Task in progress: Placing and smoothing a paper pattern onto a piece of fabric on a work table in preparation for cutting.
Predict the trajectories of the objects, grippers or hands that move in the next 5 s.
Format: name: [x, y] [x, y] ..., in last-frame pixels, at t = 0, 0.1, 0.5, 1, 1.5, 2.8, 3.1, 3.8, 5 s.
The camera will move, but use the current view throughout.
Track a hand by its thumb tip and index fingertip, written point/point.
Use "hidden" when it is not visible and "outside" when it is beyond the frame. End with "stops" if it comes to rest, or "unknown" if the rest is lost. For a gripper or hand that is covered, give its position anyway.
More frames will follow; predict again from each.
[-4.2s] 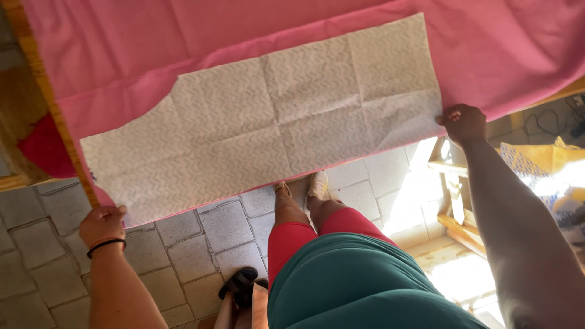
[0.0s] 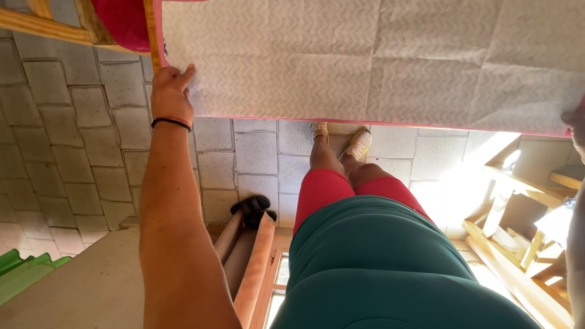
white zigzag-print paper pattern: [367, 53] [368, 53] [368, 59] [365, 59] [362, 60] [377, 65] [366, 58] stops
left hand: [196, 79]/[184, 72] [183, 84]/[192, 61] [248, 97]/[183, 68] [243, 99]/[179, 70] [240, 100]/[177, 69] [265, 117]/[227, 59] [264, 117]/[227, 60] [258, 110]/[223, 55] [257, 109]/[218, 49]

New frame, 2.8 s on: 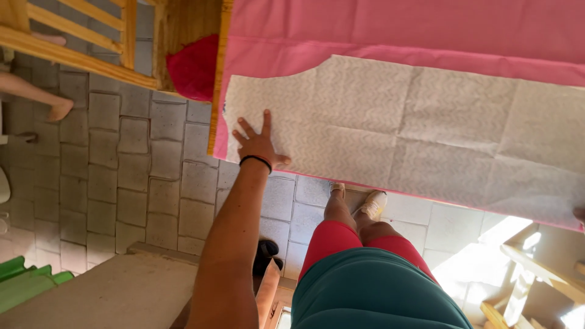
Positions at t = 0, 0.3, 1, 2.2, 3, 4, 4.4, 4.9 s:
white zigzag-print paper pattern: [393, 133] [382, 122] stops
left hand: [290, 163]/[266, 112] [290, 163]/[266, 113] [285, 157]/[263, 109] [285, 155]/[260, 104] [284, 155]/[259, 103] [280, 154]/[257, 102] [278, 155]/[254, 102] [292, 159]/[268, 110]

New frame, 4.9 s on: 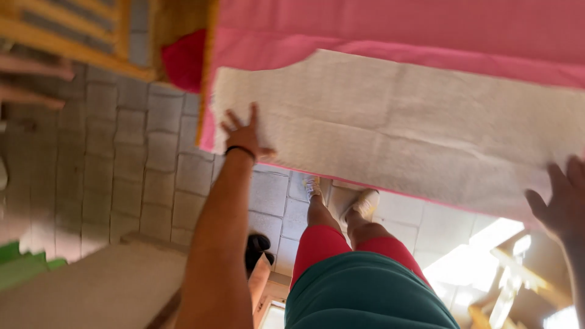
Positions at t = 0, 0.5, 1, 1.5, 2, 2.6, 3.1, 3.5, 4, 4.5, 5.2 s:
left hand: [276, 154]/[253, 103] [291, 150]/[266, 96] [289, 131]/[270, 96] [356, 153]/[336, 106] [273, 118]/[245, 86] [318, 121]/[302, 76] [352, 134]/[355, 85] [362, 151]/[373, 111] [351, 148]/[358, 113] [356, 141]/[357, 108] [351, 134]/[353, 100]
right hand: [526, 187]/[553, 158] [373, 150]/[394, 112] [372, 144]/[397, 107] [369, 143]/[394, 106] [373, 144]/[398, 108] [382, 155]/[401, 118] [376, 163]/[395, 125] [361, 159]/[380, 122] [405, 164]/[432, 123] [536, 167]/[579, 140] [486, 183]/[530, 159]

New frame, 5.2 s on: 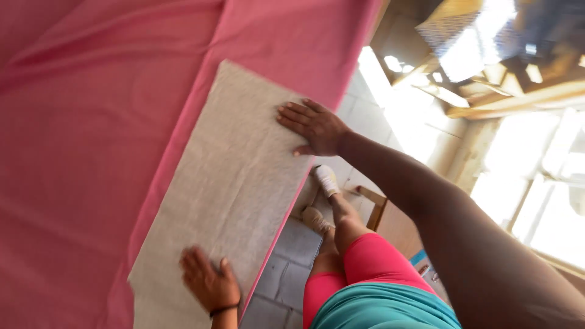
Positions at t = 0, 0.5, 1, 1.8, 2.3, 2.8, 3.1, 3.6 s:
right hand: [293, 154]/[278, 116] [242, 240]/[214, 207] [263, 164]/[243, 124] [281, 130]/[262, 97] [285, 113]/[265, 79] unknown

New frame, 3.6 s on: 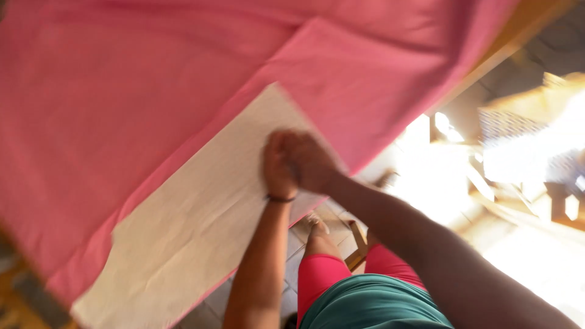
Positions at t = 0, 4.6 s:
right hand: [281, 163]/[281, 155] [460, 83]/[454, 44]

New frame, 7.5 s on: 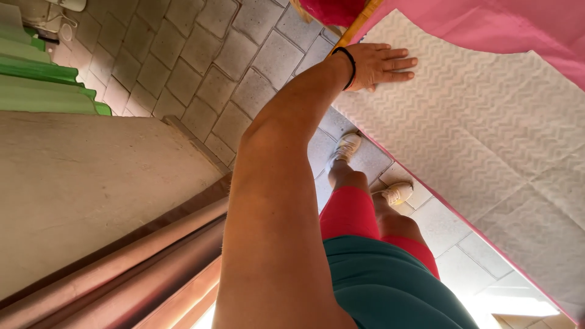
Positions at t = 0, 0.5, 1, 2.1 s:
left hand: [372, 86]/[412, 74] [373, 95]/[381, 70] [396, 41]/[385, 43] [391, 60]/[413, 33]

